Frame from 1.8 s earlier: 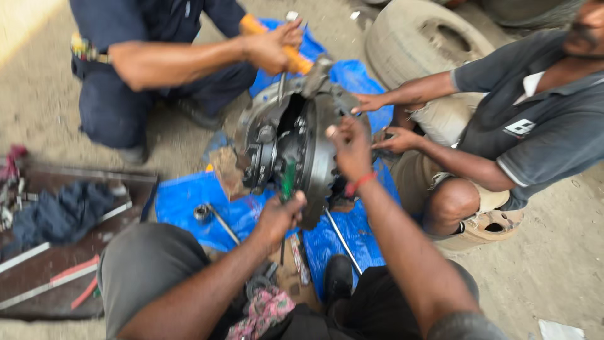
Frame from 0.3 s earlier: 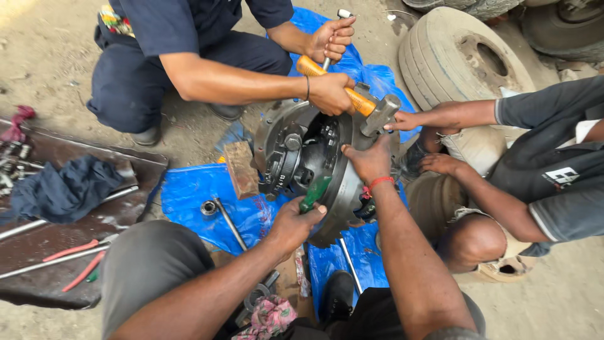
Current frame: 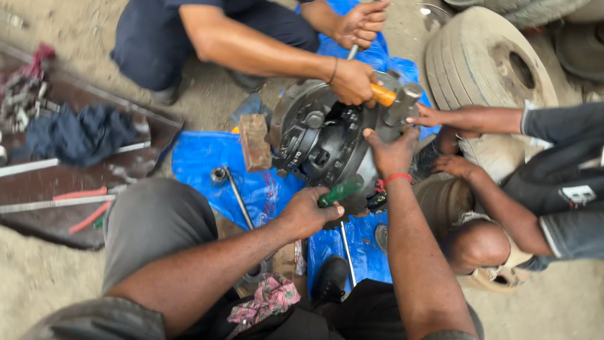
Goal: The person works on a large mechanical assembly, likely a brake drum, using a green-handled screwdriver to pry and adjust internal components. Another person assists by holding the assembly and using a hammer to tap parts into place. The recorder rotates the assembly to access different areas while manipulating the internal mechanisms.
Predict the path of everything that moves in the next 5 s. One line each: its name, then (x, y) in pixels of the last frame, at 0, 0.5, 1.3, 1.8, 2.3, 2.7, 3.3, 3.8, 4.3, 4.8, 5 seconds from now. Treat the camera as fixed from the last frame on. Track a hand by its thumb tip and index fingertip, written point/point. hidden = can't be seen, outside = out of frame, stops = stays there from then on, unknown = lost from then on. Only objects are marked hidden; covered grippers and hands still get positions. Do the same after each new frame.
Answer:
green-handled screwdriver: (333, 195) (326, 199) (335, 214) (338, 216) (338, 216) (335, 215) (325, 193) (393, 186) (379, 157) (405, 155) (409, 158)
large metal gear assembly: (335, 144) (336, 140) (327, 136) (323, 138) (317, 138) (315, 138) (306, 136) (353, 138) (375, 133) stops
left hand: (341, 212)/(331, 211) (332, 215)/(326, 212) (337, 230)/(330, 224) (337, 233)/(336, 220) (335, 232)/(337, 218) (334, 232)/(334, 216) (329, 207)/(324, 193) (330, 161)/(330, 151) (297, 108)/(293, 121) (292, 107)/(294, 113) (288, 101)/(291, 107)
right hand: (367, 132)/(406, 125) (359, 148)/(399, 135) (366, 143)/(397, 127) (369, 141)/(401, 126) (364, 135)/(396, 122) (361, 135)/(393, 122) (355, 142)/(373, 127) (405, 175)/(391, 172) (368, 159)/(388, 157) (396, 151)/(413, 151) (400, 152)/(417, 151)

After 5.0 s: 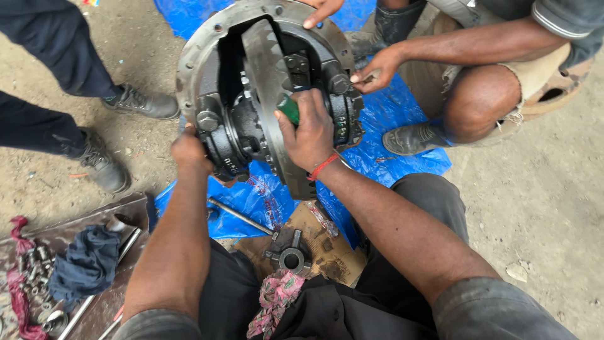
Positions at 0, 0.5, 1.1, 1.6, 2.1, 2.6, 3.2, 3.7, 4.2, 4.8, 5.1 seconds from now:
green-handled screwdriver: (291, 110) (291, 111) (300, 118) (300, 115) (302, 117) (302, 121) (302, 118) (310, 104) (300, 100) (306, 100) (307, 99)
large metal gear assembly: (269, 93) (268, 91) (275, 104) (277, 102) (279, 102) (278, 105) (280, 103) (278, 98) (273, 95) (274, 94) (276, 91)
left hand: (190, 125)/(200, 126) (192, 124)/(201, 120) (196, 118)/(200, 119) (188, 113)/(210, 113) (198, 118)/(217, 121) (191, 113)/(213, 118) (197, 112)/(214, 119) (198, 119)/(213, 123) (190, 118)/(201, 119) (190, 119)/(199, 122) (190, 118)/(200, 125)
right hand: (278, 112)/(292, 98) (279, 113)/(291, 102) (286, 117)/(298, 107) (287, 116)/(301, 104) (290, 118)/(304, 107) (291, 122)/(304, 111) (290, 120)/(304, 107) (290, 104)/(306, 94) (282, 99)/(297, 88) (288, 100)/(304, 87) (289, 99)/(305, 86)

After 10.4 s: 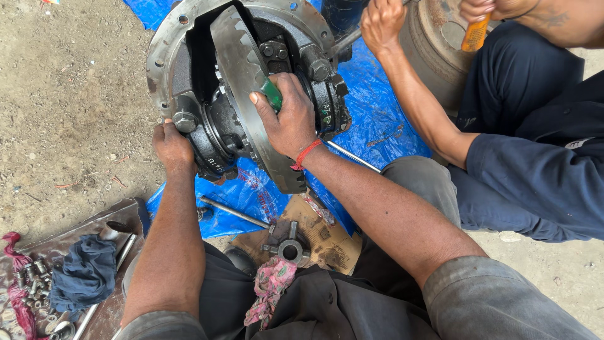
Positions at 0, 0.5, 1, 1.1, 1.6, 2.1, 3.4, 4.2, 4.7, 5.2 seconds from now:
green-handled screwdriver: (273, 94) (273, 95) (278, 94) (278, 94) (282, 92) (288, 90) (280, 95) stops
large metal gear assembly: (247, 87) (247, 87) (253, 88) (252, 88) (256, 87) (261, 85) (254, 90) stops
left hand: (166, 121)/(178, 123) (168, 120)/(180, 123) (174, 118)/(187, 120) (174, 119)/(186, 120) (178, 115)/(191, 123) (181, 112)/(198, 125) (170, 110)/(174, 114) (167, 110)/(177, 124) (167, 112)/(176, 127) (172, 117)/(188, 128)
right hand: (253, 95)/(268, 85) (254, 94)/(270, 81) (259, 96)/(272, 85) (259, 94)/(273, 84) (262, 93)/(278, 83) (269, 92)/(282, 82) (261, 95)/(275, 85) stops

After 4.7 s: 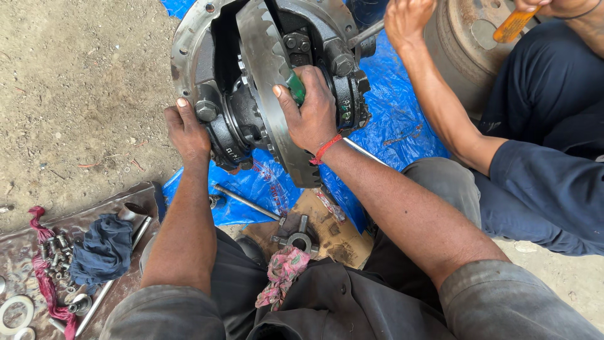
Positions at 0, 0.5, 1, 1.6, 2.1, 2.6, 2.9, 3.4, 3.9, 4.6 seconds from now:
green-handled screwdriver: (296, 89) (294, 87) (295, 88) (297, 83) (289, 78) (289, 86) (292, 80) (289, 78) stops
left hand: (180, 100)/(188, 115) (184, 105)/(199, 118) (185, 106)/(203, 109) (190, 104)/(205, 116) (190, 103)/(204, 102) (198, 106)/(209, 102) (202, 106)/(208, 107) (200, 109)/(209, 110) (198, 106)/(208, 105) (192, 105)/(205, 105)
right hand: (276, 87)/(292, 77) (276, 86)/(291, 76) (276, 86)/(291, 77) (280, 84)/(294, 74) (275, 77)/(288, 67) (270, 86)/(283, 75) (271, 79)/(285, 74) (266, 79)/(280, 73) (268, 76)/(283, 67) (272, 75)/(285, 67)

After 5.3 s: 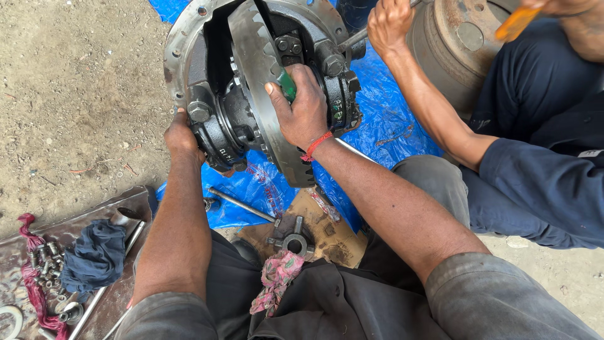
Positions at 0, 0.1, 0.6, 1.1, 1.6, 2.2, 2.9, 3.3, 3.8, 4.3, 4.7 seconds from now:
green-handled screwdriver: (287, 85) (285, 86) (280, 81) (281, 79) (295, 75) (138, 165) (171, 166) (94, 122) (93, 125) (102, 118) (96, 123)
large metal gear assembly: (261, 80) (260, 82) (260, 79) (251, 81) (249, 79) (229, 109) (225, 129) (198, 156) (211, 149) (218, 137) (224, 143)
left hand: (179, 110)/(194, 110) (178, 107)/(195, 107) (181, 110)/(195, 117) (179, 103)/(185, 113) (169, 106)/(189, 107) (146, 104)/(171, 107) (133, 102)/(159, 103) (143, 126)/(130, 104) (130, 106)/(117, 92) (137, 97)/(126, 82) (135, 97)/(128, 85)
right hand: (268, 86)/(282, 77) (267, 86)/(282, 77) (263, 79)/(277, 69) (256, 77)/(274, 76) (270, 60)/(289, 60) (76, 143)/(97, 125) (132, 155)/(162, 144) (49, 153)/(48, 138) (85, 158)/(56, 161) (91, 155)/(63, 155) (84, 166)/(51, 162)

